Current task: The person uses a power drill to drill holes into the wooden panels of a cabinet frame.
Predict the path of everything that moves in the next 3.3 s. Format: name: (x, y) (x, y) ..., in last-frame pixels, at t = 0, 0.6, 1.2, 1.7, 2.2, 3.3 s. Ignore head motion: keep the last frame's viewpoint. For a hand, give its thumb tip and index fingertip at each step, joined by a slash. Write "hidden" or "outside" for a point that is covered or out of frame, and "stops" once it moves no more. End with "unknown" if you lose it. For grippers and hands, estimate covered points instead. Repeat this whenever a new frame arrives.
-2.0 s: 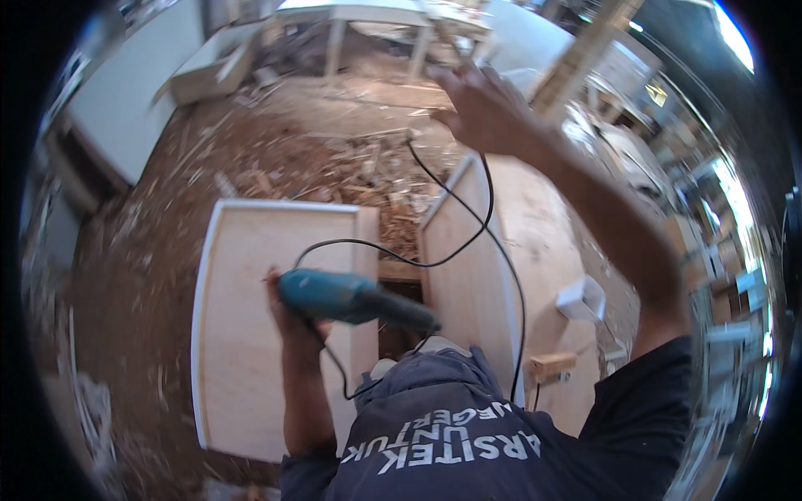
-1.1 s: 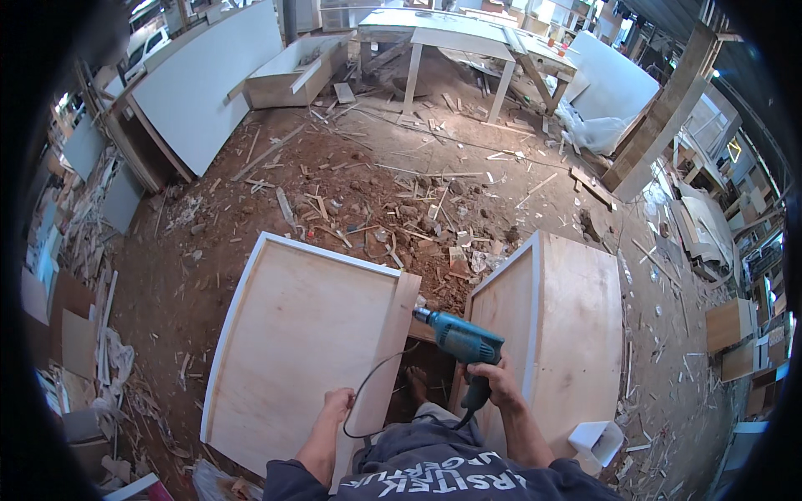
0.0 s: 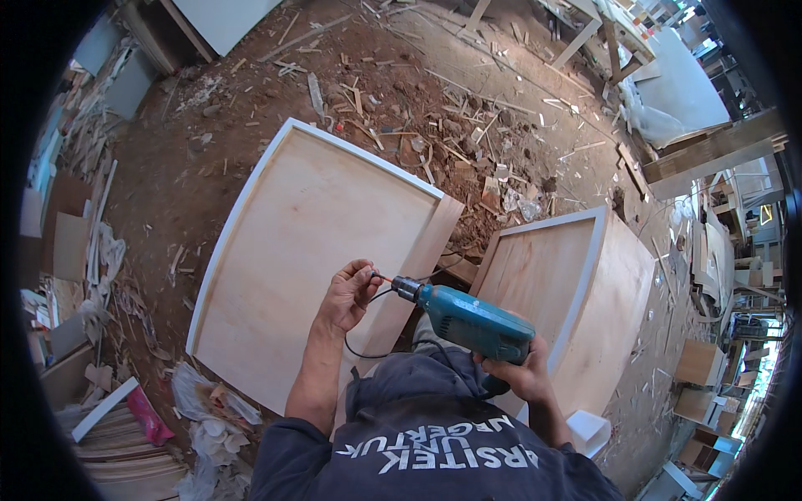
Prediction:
teal corded power drill: (474, 323) (490, 218) (483, 206) stops
silver screw: (375, 274) (453, 214) (450, 219) (451, 213) (453, 206) (453, 206)
left hand: (364, 268)/(366, 264) (452, 217)/(459, 221) (449, 223)/(454, 228) (450, 218)/(459, 223) (467, 196)/(479, 203) (464, 198)/(476, 203)
right hand: (483, 365)/(495, 318) (497, 243)/(510, 215) (497, 230)/(501, 201) (495, 226)/(498, 198) (491, 223)/(495, 196) (489, 223)/(490, 195)

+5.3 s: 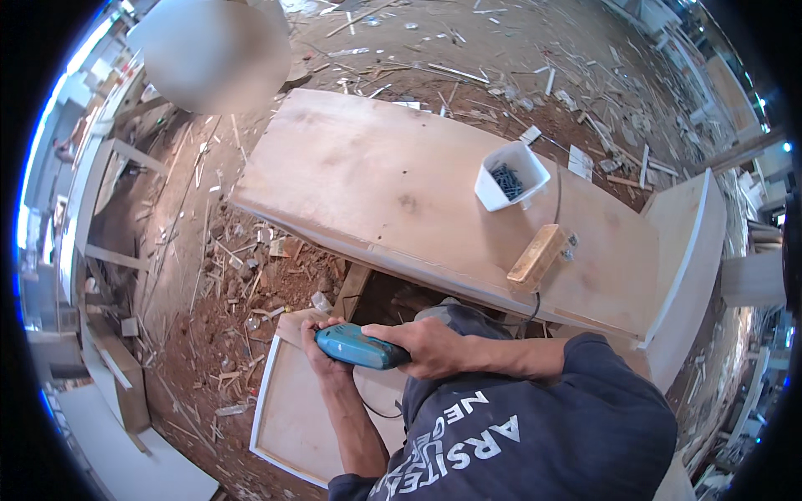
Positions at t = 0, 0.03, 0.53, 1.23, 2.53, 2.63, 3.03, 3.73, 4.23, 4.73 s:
teal corded power drill: (358, 347) (359, 346) (383, 376) (399, 420) (423, 418) (424, 415) (444, 418) (484, 445) (474, 400) (464, 380)
handful of silver screws: hidden hidden hidden hidden hidden hidden (450, 238) (428, 429) stops
left hand: (309, 322)/(318, 330) (309, 317)/(318, 325) (321, 361)/(330, 367) (343, 424)/(352, 428) (386, 441)/(397, 438) (385, 439)/(396, 435) (406, 443)/(417, 440) (470, 456)/(475, 449) (444, 410)/(452, 401) (435, 405)/(442, 400)
right hand: (399, 370)/(369, 336) (404, 370)/(373, 335) (504, 173)/(505, 164) (518, 144)/(517, 133) (507, 152)/(489, 153) (514, 150)/(504, 148) (441, 253)/(436, 254) (480, 459)/(469, 444) (494, 403)/(460, 403) (489, 380)/(457, 370)

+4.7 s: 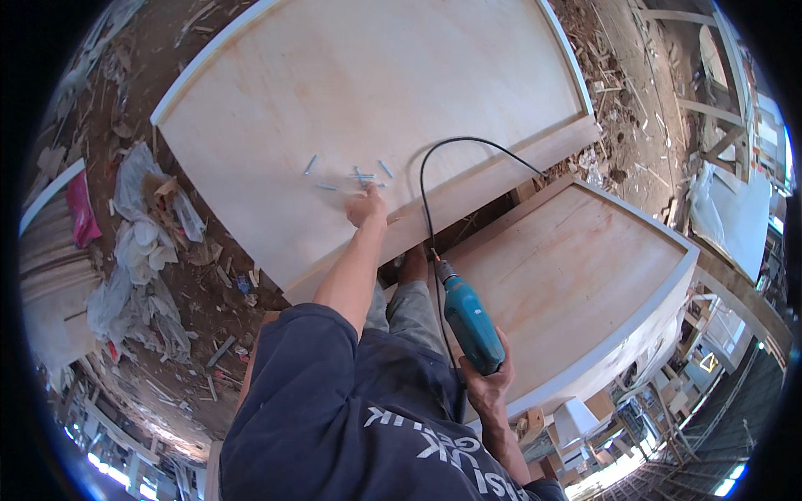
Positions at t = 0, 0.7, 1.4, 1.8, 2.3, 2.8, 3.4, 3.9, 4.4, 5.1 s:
teal corded power drill: (471, 322) (493, 323) (500, 288) (498, 281) (490, 280) (488, 275) (487, 267) (485, 261) (492, 264) (542, 300)
silver screw: hidden (443, 242) (462, 226) (459, 225) (459, 223) (459, 223) (459, 223) (459, 223) hidden hidden
left hand: (370, 188)/(371, 200) (436, 234)/(445, 236) (459, 229)/(467, 234) (457, 227)/(464, 231) (488, 239)/(491, 253) (485, 236)/(486, 246) (484, 231)/(486, 242) (479, 225)/(486, 239) (404, 228)/(391, 229) (479, 203)/(487, 206)
right hand: (464, 359)/(495, 328) (482, 359)/(516, 331) (495, 323)/(524, 295) (495, 315)/(523, 286) (490, 310)/(515, 275) (491, 304)/(511, 268) (490, 294)/(509, 261) (489, 290)/(507, 252) (498, 299)/(518, 261) (529, 337)/(557, 306)

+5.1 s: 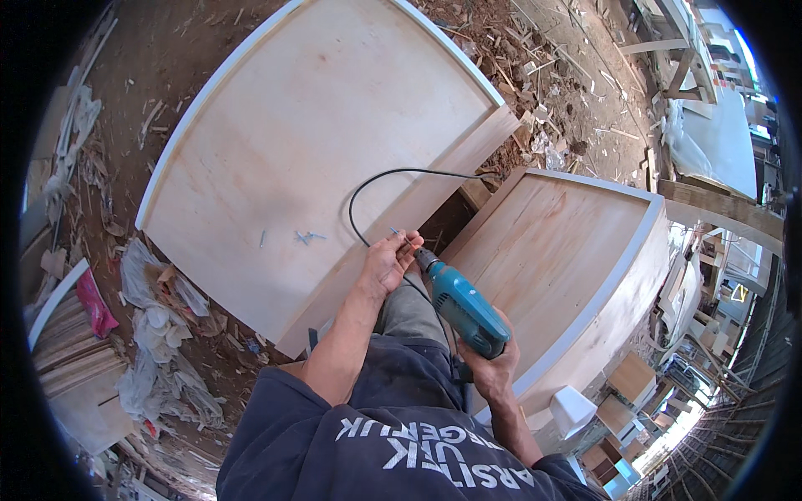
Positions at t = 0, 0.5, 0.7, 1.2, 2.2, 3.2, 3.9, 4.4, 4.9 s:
teal corded power drill: (467, 308) (525, 245) (542, 229) (561, 167) (561, 160) (555, 153) (546, 154) (549, 146) (514, 212)
silver screw: (400, 234) (451, 195) (476, 180) (507, 145) (508, 145) (508, 145) (508, 145) hidden hidden
left hand: (399, 234)/(409, 233) (451, 194)/(457, 195) (478, 180)/(484, 181) (507, 147)/(516, 150) (537, 136)/(551, 148) (535, 134)/(545, 144) (528, 133)/(540, 144) (520, 130)/(535, 150) (322, 257)/(321, 261)
right hand: (460, 346)/(487, 310) (525, 276)/(543, 248) (542, 256)/(560, 235) (562, 189)/(578, 170) (567, 170)/(577, 149) (562, 164)/(569, 140) (556, 164)/(562, 144) (559, 158)/(563, 133) (520, 242)/(529, 227)

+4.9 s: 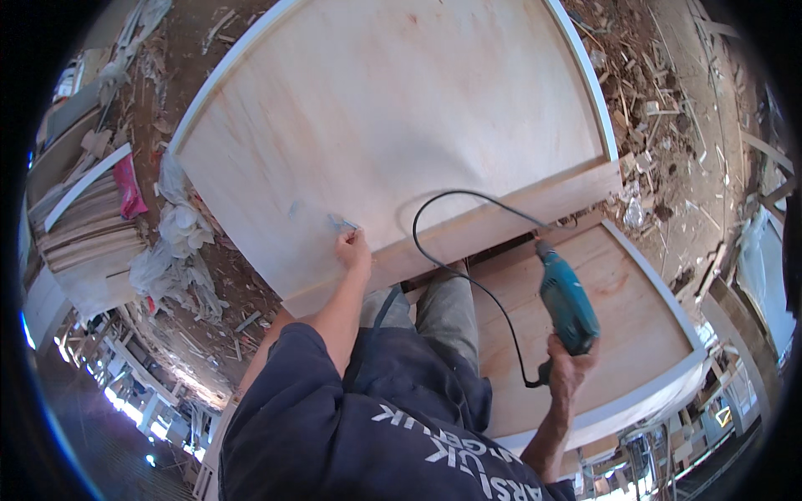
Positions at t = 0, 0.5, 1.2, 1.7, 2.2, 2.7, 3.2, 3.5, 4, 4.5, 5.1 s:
teal corded power drill: (566, 301) (484, 348) (531, 348) (548, 335) (559, 307) (558, 304) (554, 306) (554, 302) (554, 296) (552, 288) (560, 285)
silver screw: (352, 229) (405, 238) (490, 244) (520, 248) (532, 229) (532, 230) (532, 231) (532, 231) (532, 231) (532, 231) hidden
left hand: (357, 233)/(355, 237) (406, 244)/(407, 236) (486, 230)/(492, 235) (523, 237)/(527, 240) (527, 232)/(534, 240) (528, 231)/(534, 241) (562, 263)/(556, 275) (562, 260)/(556, 271) (559, 254)/(554, 266) (556, 247)/(554, 261) (516, 256)/(512, 262)
right hand: (554, 339)/(572, 323) (471, 383)/(506, 357) (510, 382)/(545, 357) (530, 367)/(567, 348) (545, 339)/(580, 320) (546, 339)/(579, 317) (545, 333)/(577, 310) (545, 327)/(580, 304) (548, 321)/(579, 297) (547, 315)/(576, 287) (554, 318)/(582, 290)

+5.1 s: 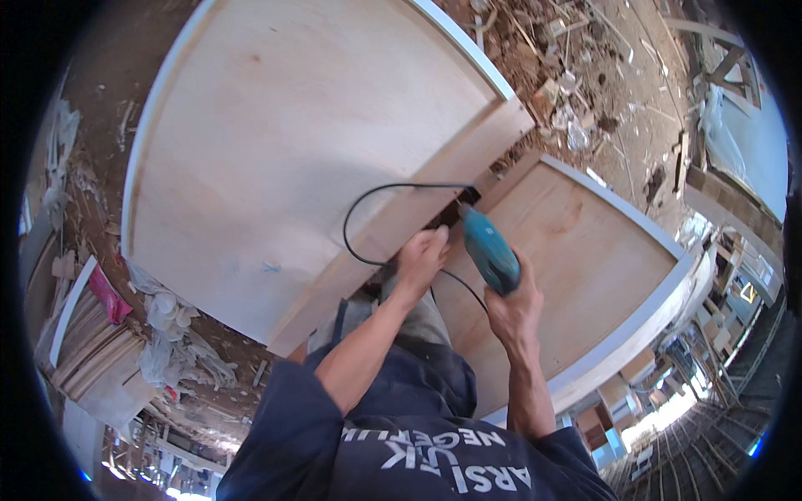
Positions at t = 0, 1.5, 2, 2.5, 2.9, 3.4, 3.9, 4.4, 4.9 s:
teal corded power drill: (490, 250) (397, 412) (376, 417) (320, 416) (291, 405) (289, 402) (295, 397) stops
silver screw: hidden (333, 313) (317, 332) (298, 356) (292, 345) (292, 340) (274, 359) stops
left hand: (441, 235)/(444, 241) (334, 322)/(339, 320) (315, 341)/(324, 342) (299, 358)/(307, 360) (291, 349)/(300, 346) (292, 345)/(301, 341) (281, 364)/(292, 365) stops
right hand: (495, 286)/(516, 248) (396, 436)/(420, 411) (380, 440)/(397, 418) (335, 437)/(332, 418) (306, 425)/(296, 407) (303, 420)/(294, 404) (301, 420)/(291, 403) (298, 417)/(286, 400) (296, 413)/(285, 395)

